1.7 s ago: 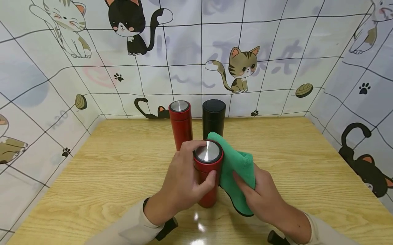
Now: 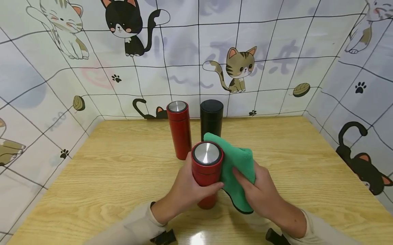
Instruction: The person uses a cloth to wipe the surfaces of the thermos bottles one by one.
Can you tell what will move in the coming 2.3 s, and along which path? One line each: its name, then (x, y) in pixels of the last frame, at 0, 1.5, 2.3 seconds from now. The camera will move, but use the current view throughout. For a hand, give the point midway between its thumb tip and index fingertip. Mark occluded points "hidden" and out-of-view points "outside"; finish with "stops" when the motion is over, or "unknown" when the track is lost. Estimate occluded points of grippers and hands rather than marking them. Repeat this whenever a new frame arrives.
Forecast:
red thermos bottle with silver top: (208, 176) (190, 155) (142, 133)
green cloth with black trim: (235, 170) (226, 191) (221, 197)
left hand: (218, 165) (202, 149) (152, 124)
right hand: (234, 162) (224, 166) (226, 174)

